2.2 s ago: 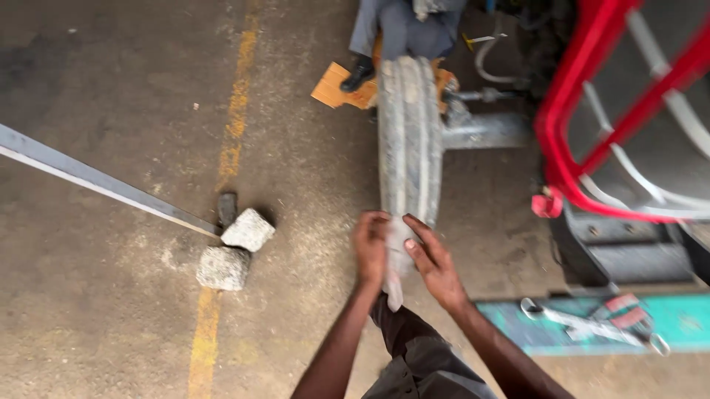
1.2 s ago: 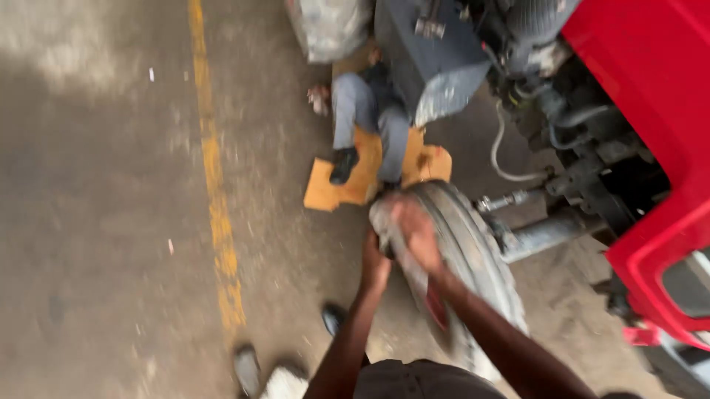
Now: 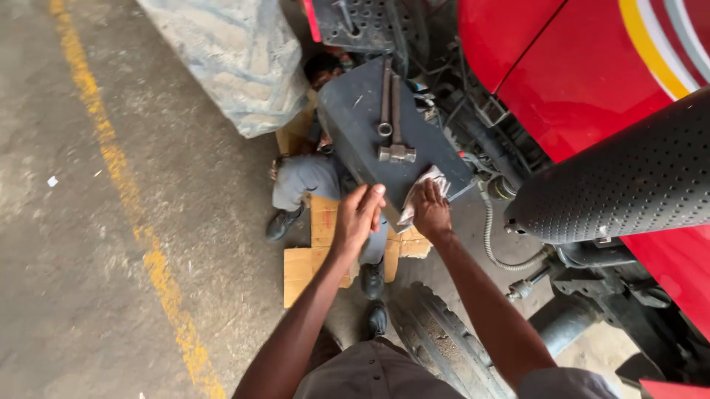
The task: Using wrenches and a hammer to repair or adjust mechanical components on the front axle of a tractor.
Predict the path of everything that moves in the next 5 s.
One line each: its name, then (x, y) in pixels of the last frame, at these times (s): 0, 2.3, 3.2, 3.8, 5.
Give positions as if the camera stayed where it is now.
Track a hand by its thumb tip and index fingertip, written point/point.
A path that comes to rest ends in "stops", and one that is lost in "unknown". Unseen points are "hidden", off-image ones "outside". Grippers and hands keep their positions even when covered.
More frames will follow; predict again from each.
dirty white rag: (425, 188) outside (406, 173) (416, 184) (416, 184)
steel hammer: (396, 129) (396, 129) (396, 129) (364, 169) (467, 319)
left hand: (382, 191)/(385, 205) outside (382, 161)/(393, 142) (327, 138)/(349, 145) (467, 334)/(490, 358)
right hand: (413, 202)/(420, 183) outside (406, 184)/(430, 164) (374, 199)/(397, 178) (461, 324)/(473, 329)

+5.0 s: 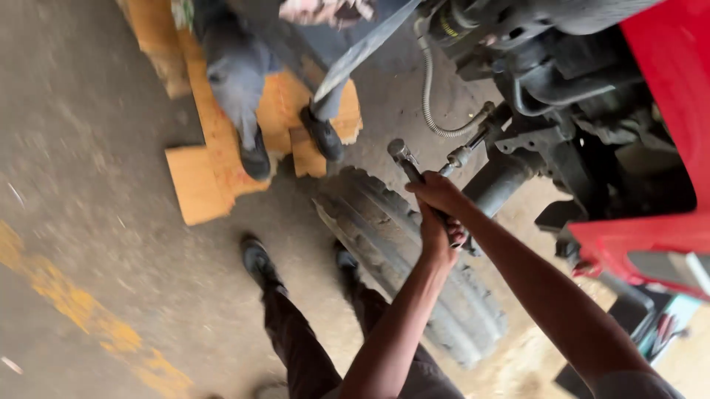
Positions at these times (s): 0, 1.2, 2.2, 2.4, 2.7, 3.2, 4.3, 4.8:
dirty white rag: (325, 10) (325, 10) (325, 10) (325, 10) (325, 10) (325, 10) (325, 10) (280, 26)
steel hammer: (417, 180) (429, 180) (421, 173) (431, 164) (417, 164) (371, 116) outside outside
left hand: (422, 194)/(449, 215) (434, 180)/(455, 182) (416, 194)/(419, 191) (434, 188)/(437, 185) (424, 169)/(440, 174) (406, 148)/(411, 144) outside outside
right hand: (409, 187)/(421, 191) (425, 181)/(441, 190) (424, 179)/(441, 188) (435, 175)/(446, 184) (423, 172)/(435, 184) (393, 140)/(398, 140) (303, 353)/(295, 348) unknown

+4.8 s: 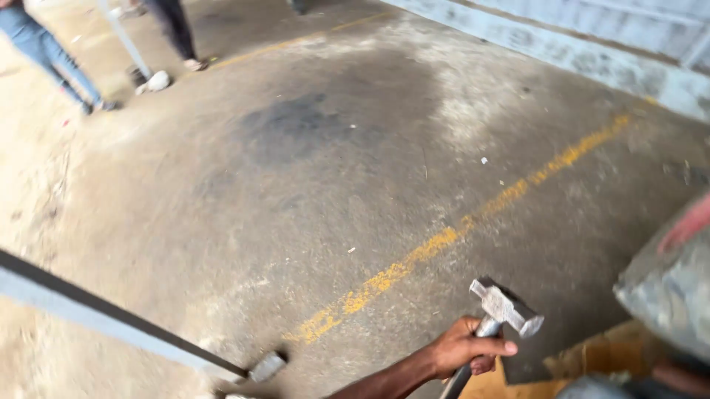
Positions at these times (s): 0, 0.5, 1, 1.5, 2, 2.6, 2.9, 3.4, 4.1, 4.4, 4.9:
dirty white rag: outside outside (663, 371) outside outside outside outside outside outside outside outside
steel hammer: (486, 332) (593, 321) (674, 329) (655, 344) outside outside outside outside outside outside outside
left hand: (512, 350)/(490, 353) (592, 339)/(579, 342) (641, 371)/(643, 379) outside outside outside outside outside outside outside outside

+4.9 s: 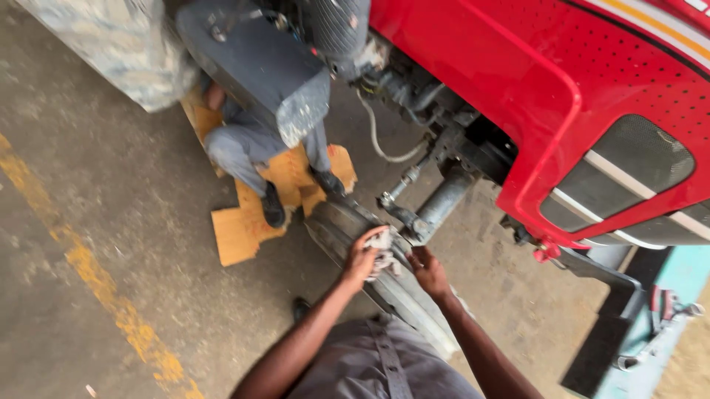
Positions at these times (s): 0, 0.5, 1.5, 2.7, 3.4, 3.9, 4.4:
dirty white rag: (383, 254) (355, 199) (361, 249) (402, 229) (373, 217) (391, 236) (446, 308)
left hand: (376, 247)/(384, 229) (352, 203)/(360, 168) (376, 223)/(392, 208) (408, 209)/(415, 212) (375, 196)/(388, 204) (392, 219)/(413, 228) (454, 267)/(452, 235)
right hand: (406, 260)/(413, 249) (367, 217)/(349, 199) (411, 225)/(384, 197) (472, 247)/(424, 222) (409, 283)/(401, 261) (431, 289)/(417, 272) (478, 244)/(459, 218)

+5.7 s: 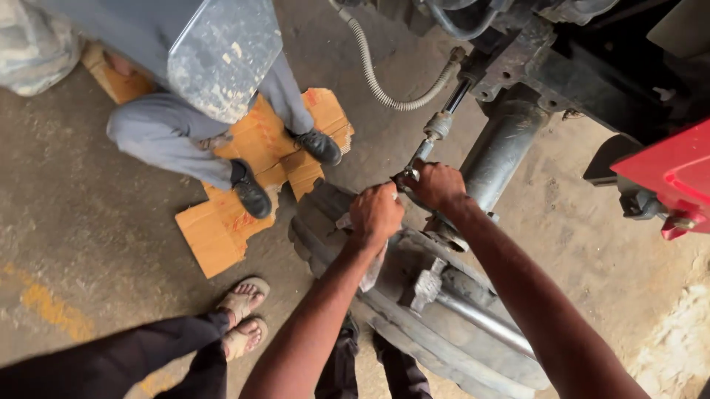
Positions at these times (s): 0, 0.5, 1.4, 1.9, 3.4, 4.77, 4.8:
dirty white rag: (369, 260) (371, 260) (373, 253) (374, 250) (396, 241) stops
small metal nut: (407, 175) (403, 180) (404, 175) (431, 147) (447, 172) (401, 173) (401, 173)
left hand: (395, 198)/(393, 195) (395, 196)/(391, 198) (394, 190)/(390, 191) (397, 187)/(393, 186) (399, 181)/(400, 178) (394, 179)/(392, 183) (394, 179)/(392, 183)
right hand: (401, 181)/(415, 168) (404, 183)/(404, 167) (402, 178)/(415, 174) (428, 160)/(428, 158) (449, 175)/(438, 163) (419, 178)/(405, 168) (418, 178)/(407, 168)

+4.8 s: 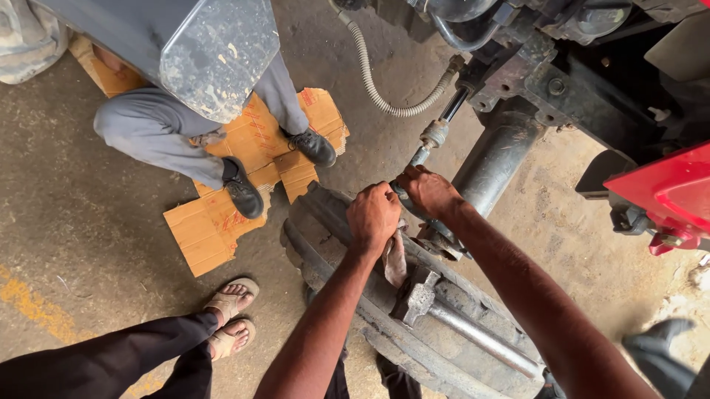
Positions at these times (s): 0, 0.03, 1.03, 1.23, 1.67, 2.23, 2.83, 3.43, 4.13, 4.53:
right hand: (417, 191)/(403, 180) (416, 190)/(405, 180) (395, 187)/(412, 181) (402, 192)/(408, 172) stops

